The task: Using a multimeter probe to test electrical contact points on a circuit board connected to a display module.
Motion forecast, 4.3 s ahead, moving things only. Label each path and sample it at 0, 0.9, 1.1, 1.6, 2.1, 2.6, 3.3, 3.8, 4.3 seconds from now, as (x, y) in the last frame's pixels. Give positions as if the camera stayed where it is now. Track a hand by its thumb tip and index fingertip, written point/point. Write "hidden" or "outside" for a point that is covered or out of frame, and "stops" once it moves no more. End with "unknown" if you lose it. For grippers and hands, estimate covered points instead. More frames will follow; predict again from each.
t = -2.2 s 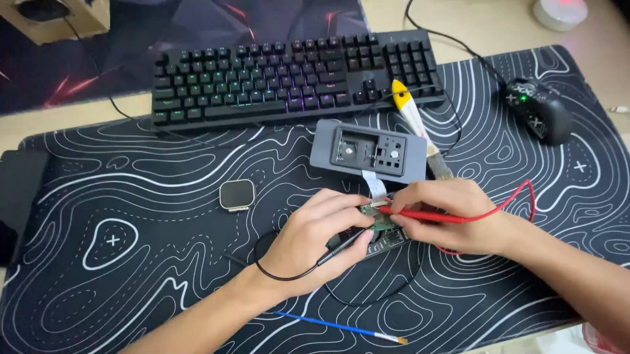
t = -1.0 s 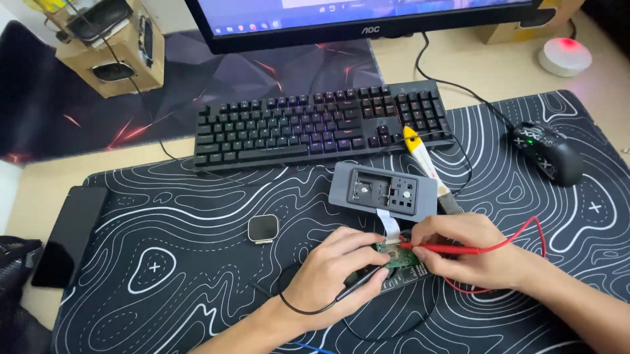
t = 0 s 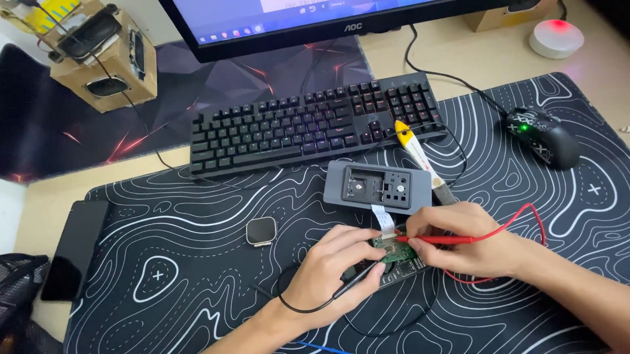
red multimeter probe: (438, 239) (437, 239) (438, 238) (444, 237) (443, 226) stops

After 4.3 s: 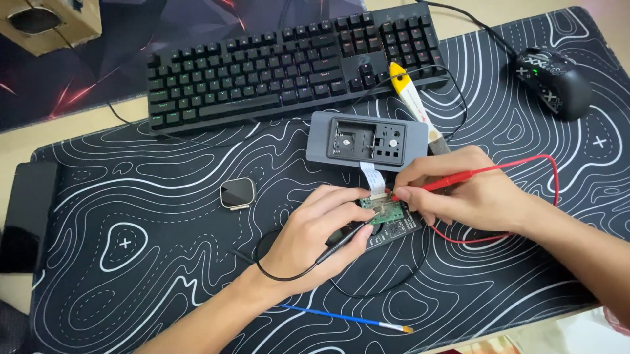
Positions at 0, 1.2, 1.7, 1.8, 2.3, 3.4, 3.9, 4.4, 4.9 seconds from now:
red multimeter probe: (434, 185) (430, 187) (426, 190) (423, 192) (424, 196) (424, 203) (429, 211) (426, 214) (430, 208)
right hand: (398, 196)/(397, 201) (394, 195)/(393, 200) (390, 195)/(383, 196) (388, 199)/(380, 195) (391, 205)/(380, 196) (392, 213)/(385, 206) (394, 219)/(387, 212) (394, 219)/(385, 211) (397, 214)/(392, 211)

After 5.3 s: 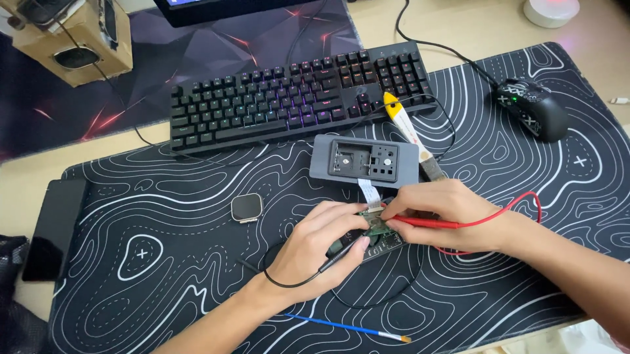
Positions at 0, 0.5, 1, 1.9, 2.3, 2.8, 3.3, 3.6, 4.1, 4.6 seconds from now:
red multimeter probe: (422, 222) (425, 222) (425, 224) (422, 230) (420, 229) (421, 228) (421, 227) (432, 219) (434, 219) (440, 217)
right hand: (392, 227)/(386, 225) (393, 228)/(386, 224) (391, 230)/(384, 223) (390, 231)/(388, 228) (389, 229)/(387, 228) (388, 231)/(384, 226) (388, 229)/(385, 226) (398, 223)/(398, 226) (402, 220)/(404, 225) (405, 218)/(410, 222)

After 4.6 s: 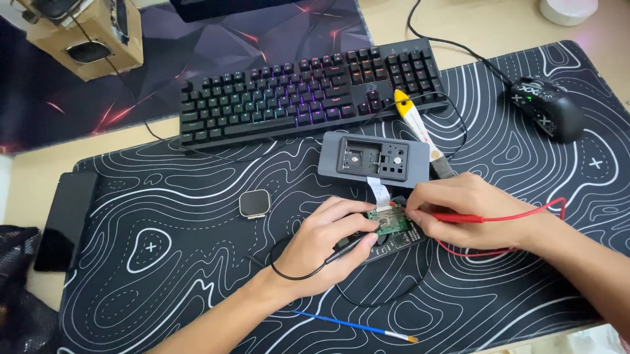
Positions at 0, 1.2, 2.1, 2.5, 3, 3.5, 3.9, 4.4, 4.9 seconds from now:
red multimeter probe: (450, 217) (448, 218) (447, 224) (443, 220) (445, 211) (441, 201) (442, 197) (441, 197) (436, 200)
right hand: (414, 217)/(418, 221) (415, 215)/(416, 221) (414, 219)/(412, 224) (411, 226)/(409, 223) (419, 221)/(404, 212) (417, 214)/(408, 209) (420, 210)/(413, 203) (416, 210)/(410, 204) (412, 212)/(404, 207)

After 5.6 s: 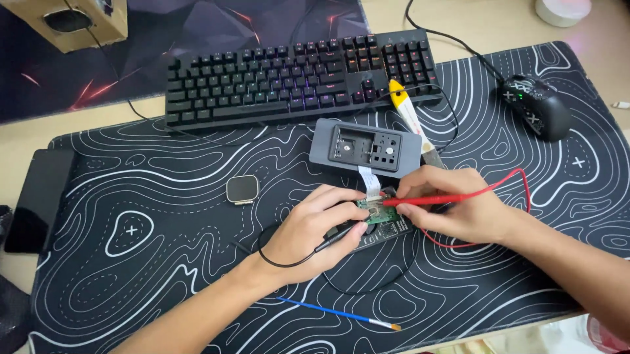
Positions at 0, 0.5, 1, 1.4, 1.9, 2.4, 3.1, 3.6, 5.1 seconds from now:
red multimeter probe: (422, 200) (422, 203) (422, 203) (422, 201) (422, 201) (423, 201) (421, 201) (506, 140) (454, 187)
black multimeter probe: (337, 237) (336, 239) (333, 237) (337, 237) (332, 239) (334, 239) (337, 237) (253, 251) hidden
thin black power cable: (456, 119) (456, 119) (456, 119) (456, 119) (456, 119) (456, 119) (456, 119) (456, 119) (456, 145)
left hand: (359, 223)/(365, 221) (360, 224)/(365, 222) (360, 224)/(365, 224) (361, 224)/(368, 220) (363, 225)/(368, 225) (362, 230)/(369, 223) (362, 227)/(368, 220) (298, 280)/(267, 297) (348, 209)/(349, 218)
right hand: (403, 206)/(396, 196) (395, 205)/(389, 204) (395, 203)/(389, 203) (396, 202)/(389, 200) (398, 203)/(391, 201) (396, 203)/(391, 202) (397, 203)/(392, 201) (487, 161)/(505, 182) (496, 181)/(480, 184)

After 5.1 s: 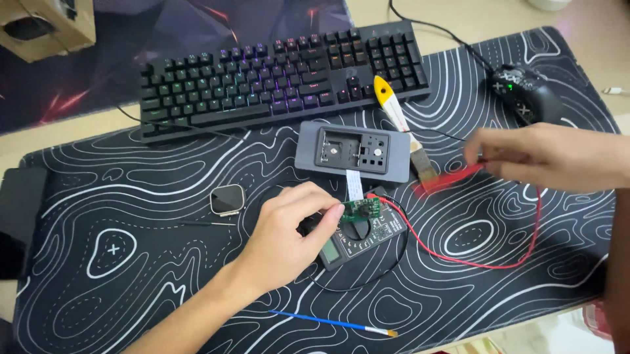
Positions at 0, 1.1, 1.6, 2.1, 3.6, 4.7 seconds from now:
red multimeter probe: (448, 179) (440, 160) (440, 160) (440, 160) (440, 160) hidden
small green circuit board: (360, 209) (377, 194) (369, 190) (389, 166) (397, 118) (384, 147)
gray digital clock display module: (352, 151) (352, 151) (352, 151) (353, 148) (364, 170) (354, 181)
thin black power cable: (448, 136) (446, 159) (433, 160) (448, 157) (444, 105) (402, 131)
left hand: (339, 209)/(341, 218) (361, 194)/(356, 202) (359, 193)/(354, 199) (320, 178)/(319, 111) (312, 138)/(275, 177) (344, 260)/(334, 249)
right hand: (490, 170)/(474, 173) (399, 205)/(398, 197) (387, 205)/(384, 192) (416, 158)/(413, 144) (417, 103)/(413, 99) (402, 129)/(399, 120)

